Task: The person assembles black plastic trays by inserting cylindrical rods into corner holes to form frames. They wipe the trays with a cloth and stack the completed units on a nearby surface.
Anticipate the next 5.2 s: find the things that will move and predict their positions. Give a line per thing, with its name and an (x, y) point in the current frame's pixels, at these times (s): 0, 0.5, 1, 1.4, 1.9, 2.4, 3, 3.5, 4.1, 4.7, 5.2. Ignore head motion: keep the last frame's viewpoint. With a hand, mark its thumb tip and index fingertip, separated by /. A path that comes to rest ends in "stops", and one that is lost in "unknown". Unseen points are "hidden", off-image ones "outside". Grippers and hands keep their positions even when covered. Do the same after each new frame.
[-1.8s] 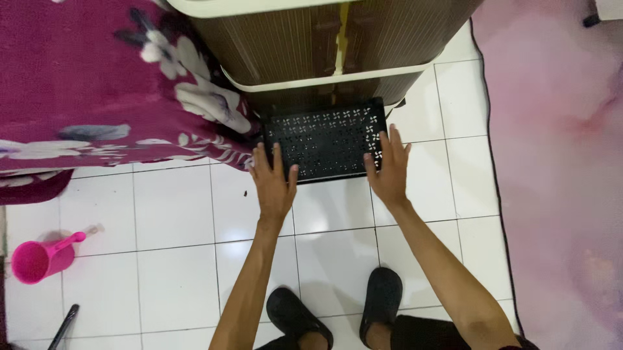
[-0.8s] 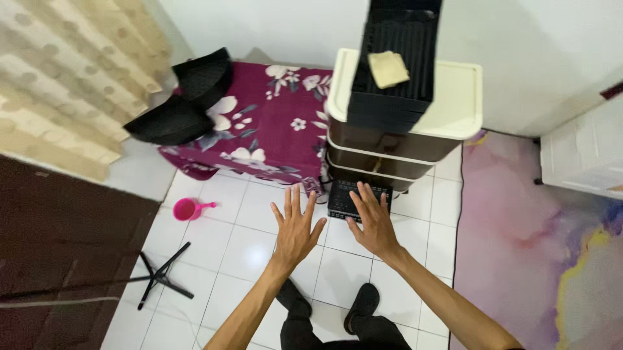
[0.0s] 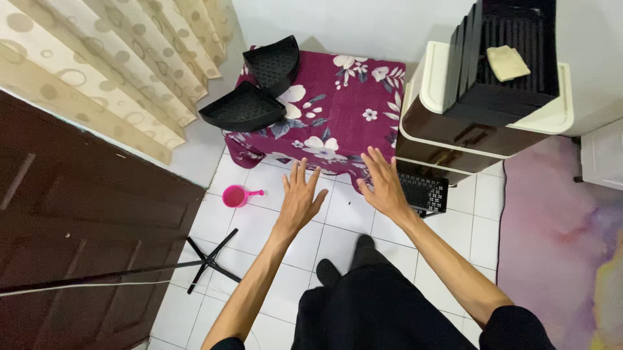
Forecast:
black quarter-circle perforated tray: (243, 108) (243, 108) (243, 108) (243, 108) (251, 119) (245, 105) (310, 55) (379, 62) (399, 67) (410, 73) (411, 76)
pale yellow cloth: (507, 63) (507, 63) (507, 63) (507, 63) (507, 63) (507, 63) (507, 63) (507, 63) (501, 63) outside (399, 25)
left hand: (326, 192)/(318, 168) (293, 149)/(286, 130) (255, 121)/(250, 113) (219, 118)/(201, 116) (221, 118)/(207, 120) (207, 100)/(193, 94) (274, 55)/(259, 39) (356, 63)/(347, 39) (383, 55)/(377, 32) (384, 58)/(381, 27) (369, 58)/(374, 27)
right hand: (360, 181)/(364, 154) (326, 137)/(328, 113) (290, 101)/(289, 79) (260, 111)/(258, 95) (266, 122)/(266, 119) (254, 107)/(258, 98) (321, 72)/(332, 60) (439, 75)/(442, 69) (498, 69)/(513, 68) (470, 7)/outside (412, 29)/(399, 16)

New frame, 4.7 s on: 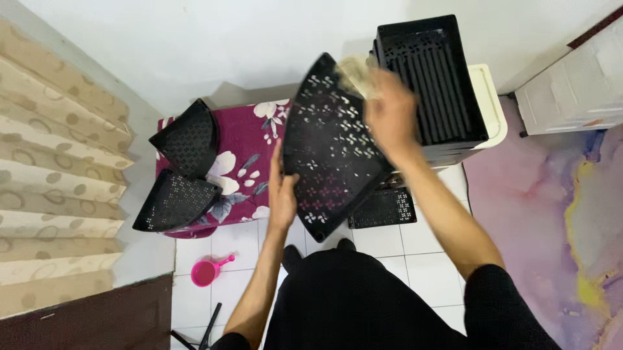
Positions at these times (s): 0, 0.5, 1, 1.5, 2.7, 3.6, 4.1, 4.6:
black quarter-circle perforated tray: (333, 148) (329, 153) (323, 153) (321, 148) (295, 101) (301, 95) (308, 98) (300, 102)
pale yellow cloth: (357, 76) (299, 136) (290, 138) (283, 138) (308, 163) (353, 115) (348, 114) (342, 113)
left hand: (295, 179)/(278, 139) (278, 183)/(269, 140) (272, 182)/(268, 138) (269, 176)/(265, 133) (255, 150)/(235, 111) (258, 147)/(246, 106) (261, 144)/(248, 110) (256, 148)/(242, 111)
right hand: (375, 96)/(370, 71) (317, 137)/(296, 129) (301, 136)/(282, 130) (292, 138)/(275, 130) (325, 164)/(310, 153) (353, 131)/(344, 126) (303, 190)/(291, 181) (345, 136)/(340, 108)

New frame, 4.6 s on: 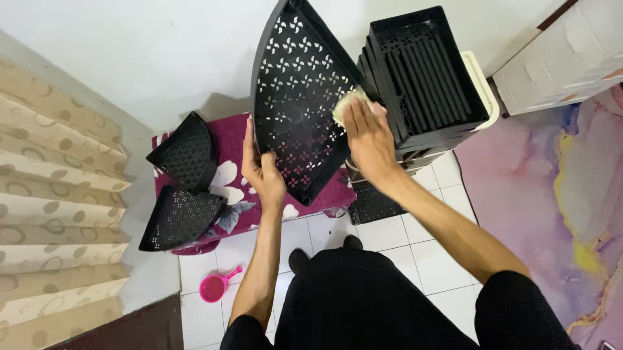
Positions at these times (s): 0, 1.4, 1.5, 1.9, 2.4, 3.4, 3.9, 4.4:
black quarter-circle perforated tray: (305, 101) (350, 133) (355, 136) (345, 121) (320, 119) (329, 109) (322, 107) (319, 113)
pale yellow cloth: (349, 107) (339, 78) (343, 96) (323, 169) (356, 120) (319, 174) (343, 168) (299, 126)
left hand: (268, 153)/(250, 117) (298, 141)/(292, 119) (301, 142)/(296, 119) (289, 140)/(286, 122) (277, 142)/(267, 122) (277, 138)/(278, 123) (325, 156)/(303, 131) (295, 140)/(284, 127)
right hand: (355, 129)/(346, 101) (351, 117)/(334, 88) (345, 124)/(324, 96) (345, 175)/(321, 161) (365, 148)/(355, 117) (347, 159)/(355, 134) (369, 143)/(381, 115) (368, 141)/(375, 109)

